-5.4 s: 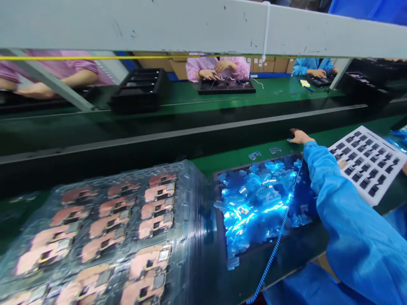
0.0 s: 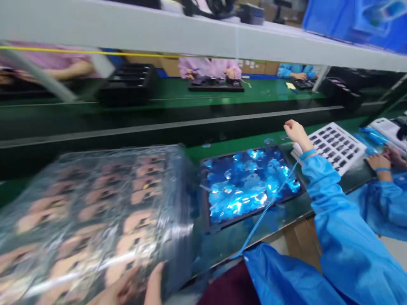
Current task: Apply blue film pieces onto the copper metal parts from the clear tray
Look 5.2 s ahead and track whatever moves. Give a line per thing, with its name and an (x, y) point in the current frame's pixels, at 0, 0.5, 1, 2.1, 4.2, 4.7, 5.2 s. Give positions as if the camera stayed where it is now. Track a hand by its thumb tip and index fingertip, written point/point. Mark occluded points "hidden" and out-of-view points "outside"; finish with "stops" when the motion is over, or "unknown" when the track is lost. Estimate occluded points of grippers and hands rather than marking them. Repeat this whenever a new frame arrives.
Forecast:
small metal plate with blue film: hidden hidden hidden hidden hidden (257, 131) (223, 188)
right hand: (287, 127)/(285, 126) (282, 139)/(286, 137) (277, 128)/(288, 124) (232, 188)/(230, 190) (284, 141)/(287, 137) (259, 143)/(253, 120) (226, 187)/(228, 184)

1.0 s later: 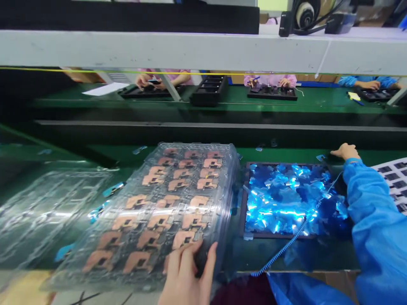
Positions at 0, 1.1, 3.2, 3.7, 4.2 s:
small metal plate with blue film: hidden hidden hidden (310, 148) (269, 202)
left hand: (210, 251)/(202, 244) (271, 215)/(269, 207) unknown
right hand: (328, 145)/(344, 142) (278, 206)/(274, 206) (333, 161)/(338, 156) (309, 160)/(309, 135) (272, 203)/(273, 200)

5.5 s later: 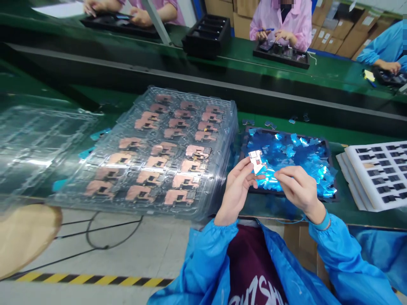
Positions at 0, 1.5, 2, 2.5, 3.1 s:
small metal plate with blue film: hidden (315, 120) (314, 119) (302, 107) (258, 163)
right hand: (280, 179)/(270, 180) (321, 126)/(323, 120) (312, 128)/(312, 116) (295, 120)/(298, 96) (262, 157)/(264, 161)

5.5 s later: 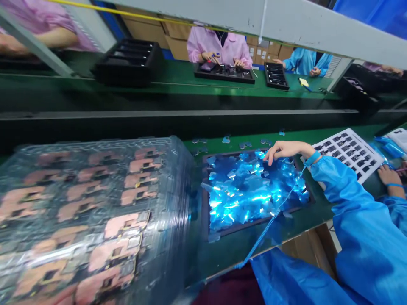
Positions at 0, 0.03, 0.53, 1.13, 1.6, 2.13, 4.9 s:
small metal plate with blue film: hidden hidden hidden (250, 152) (218, 216) (201, 230) hidden
right hand: (272, 164)/(270, 166) (273, 160)/(271, 163) (283, 136)/(284, 127) (257, 163)/(246, 130) (216, 219)/(222, 207) (213, 216)/(195, 228) (263, 145)/(255, 137)

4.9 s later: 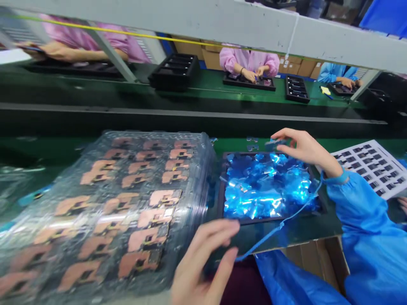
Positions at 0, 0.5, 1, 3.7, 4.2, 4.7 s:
small metal plate with blue film: (274, 143) (240, 203) (238, 211) hidden hidden hidden
small metal plate with blue film: hidden hidden hidden (297, 130) (276, 157) (239, 205)
left hand: (228, 247)/(233, 225) (244, 214)/(239, 209) (239, 214)/(235, 207) unknown
right hand: (278, 146)/(272, 138) (243, 202)/(245, 201) (245, 203)/(234, 202) (291, 136)/(301, 124) unknown

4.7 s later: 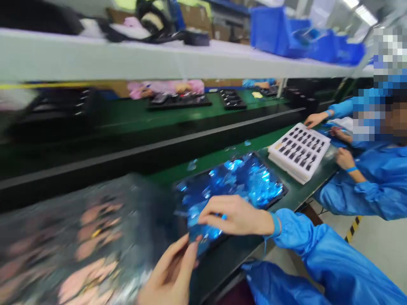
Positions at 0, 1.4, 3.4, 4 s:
small metal plate with blue film: (195, 227) outside hidden hidden
small metal plate with blue film: hidden hidden (201, 169) (193, 217)
left hand: (200, 242)/(193, 238) outside/(92, 303) (182, 225)/(180, 211) (193, 226)/(195, 224)
right hand: (199, 225)/(200, 224) (239, 193)/(239, 188) (208, 176)/(185, 150) (192, 211)/(198, 213)

